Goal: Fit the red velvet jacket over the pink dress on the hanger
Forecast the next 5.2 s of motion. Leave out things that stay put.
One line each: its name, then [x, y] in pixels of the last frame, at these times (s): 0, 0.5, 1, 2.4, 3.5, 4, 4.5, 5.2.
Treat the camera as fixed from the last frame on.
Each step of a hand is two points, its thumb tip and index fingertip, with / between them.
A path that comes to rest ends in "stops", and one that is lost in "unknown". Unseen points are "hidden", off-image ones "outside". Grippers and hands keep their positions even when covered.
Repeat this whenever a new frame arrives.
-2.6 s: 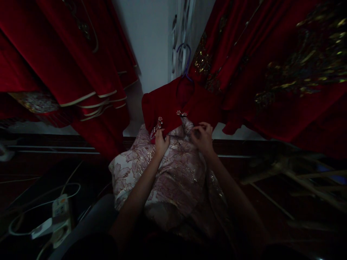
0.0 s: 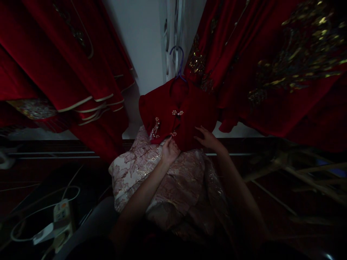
left hand: [171, 137]/[175, 139] [177, 136]/[178, 133] [165, 123]/[164, 121] [162, 123]/[161, 120] [160, 133]/[160, 129] [161, 142]/[162, 135] [161, 142]/[162, 137] [162, 142]/[159, 139]
right hand: [195, 136]/[194, 127] [179, 135]/[178, 129] [183, 132]/[188, 128] [165, 121]/[162, 119] [167, 126]/[166, 120] [168, 144]/[165, 138] [175, 142]/[175, 139] [162, 136]/[161, 136]

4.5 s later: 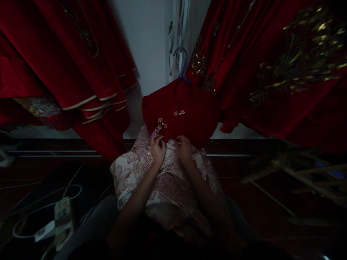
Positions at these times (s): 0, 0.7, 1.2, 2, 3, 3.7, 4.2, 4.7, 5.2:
right hand: [177, 142]/[177, 139] [164, 135]/[164, 136] [165, 139]/[165, 138] [165, 140]/[166, 139] [166, 141]/[163, 139] [166, 142]/[163, 139] [165, 143]/[162, 139] [170, 140]/[169, 138] [168, 143]/[167, 141]

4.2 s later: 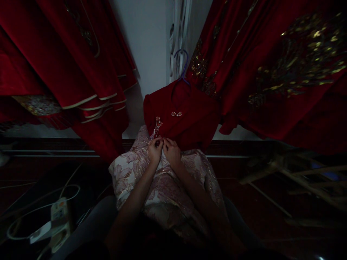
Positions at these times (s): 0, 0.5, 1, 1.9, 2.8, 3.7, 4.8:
left hand: [161, 141]/[161, 139] [158, 141]/[157, 137] [161, 140]/[161, 139] [162, 142]/[162, 139] [162, 140]/[161, 139] [166, 142]/[167, 142] [160, 122]/[161, 122]
right hand: [165, 144]/[162, 139] [170, 141]/[168, 139] [168, 143]/[166, 142] [168, 142]/[167, 140] [166, 142]/[165, 142] [168, 140]/[169, 143] [165, 143]/[166, 146]

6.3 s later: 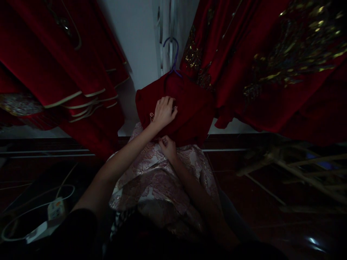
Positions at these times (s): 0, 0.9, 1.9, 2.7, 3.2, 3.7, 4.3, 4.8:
red velvet jacket: [179, 110] [181, 111] [181, 107] [179, 91] [174, 95] [136, 131] stops
pink brocade dress: [165, 179] [165, 179] [165, 179] [165, 179] [165, 179] [172, 160] stops
left hand: [180, 108]/[177, 104] [176, 113]/[173, 111] [162, 104]/[163, 96] [136, 93]/[135, 90] unknown
right hand: [160, 139]/[160, 142] [160, 139]/[160, 142] [154, 109]/[166, 98] [200, 93]/[200, 100] [195, 89]/[204, 95] [206, 93]/[206, 100] [208, 91]/[207, 92] [223, 89]/[219, 90]

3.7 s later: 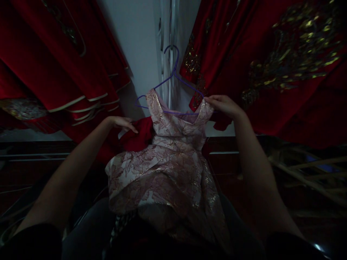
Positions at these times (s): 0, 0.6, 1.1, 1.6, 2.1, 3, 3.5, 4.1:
pink brocade dress: [172, 163] [173, 164] [172, 164] [170, 169] [172, 170] [173, 169] [173, 167] [170, 165]
left hand: [139, 127]/[143, 119] [153, 98]/[152, 96] [140, 101]/[139, 107] [159, 121]/[161, 120] [183, 128]/[181, 125] [183, 127]/[182, 129] [183, 118]/[182, 122] [135, 107]/[137, 112]
right hand: [205, 97]/[205, 104] [207, 95]/[206, 96] [221, 93]/[218, 94] [207, 122]/[206, 122] [218, 116]/[217, 117] [213, 99]/[212, 99] [205, 87]/[205, 86] [210, 85]/[211, 82]

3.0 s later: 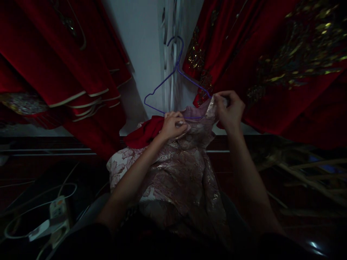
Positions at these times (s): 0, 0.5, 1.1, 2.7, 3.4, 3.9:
red velvet jacket: [143, 133] [143, 133] [143, 133] [140, 133] [132, 114] [140, 108]
pink brocade dress: [175, 168] [175, 166] [172, 163] [171, 160] stops
left hand: [186, 125]/[184, 127] [186, 115]/[185, 120] [136, 104]/[138, 109] [147, 120]/[145, 121] [141, 84]/[136, 92] [151, 70]/[149, 78]
right hand: [217, 96]/[217, 97] [210, 84]/[209, 82] [215, 82]/[216, 79] [208, 86]/[206, 84] [212, 85]/[211, 82] [211, 85]/[210, 82]

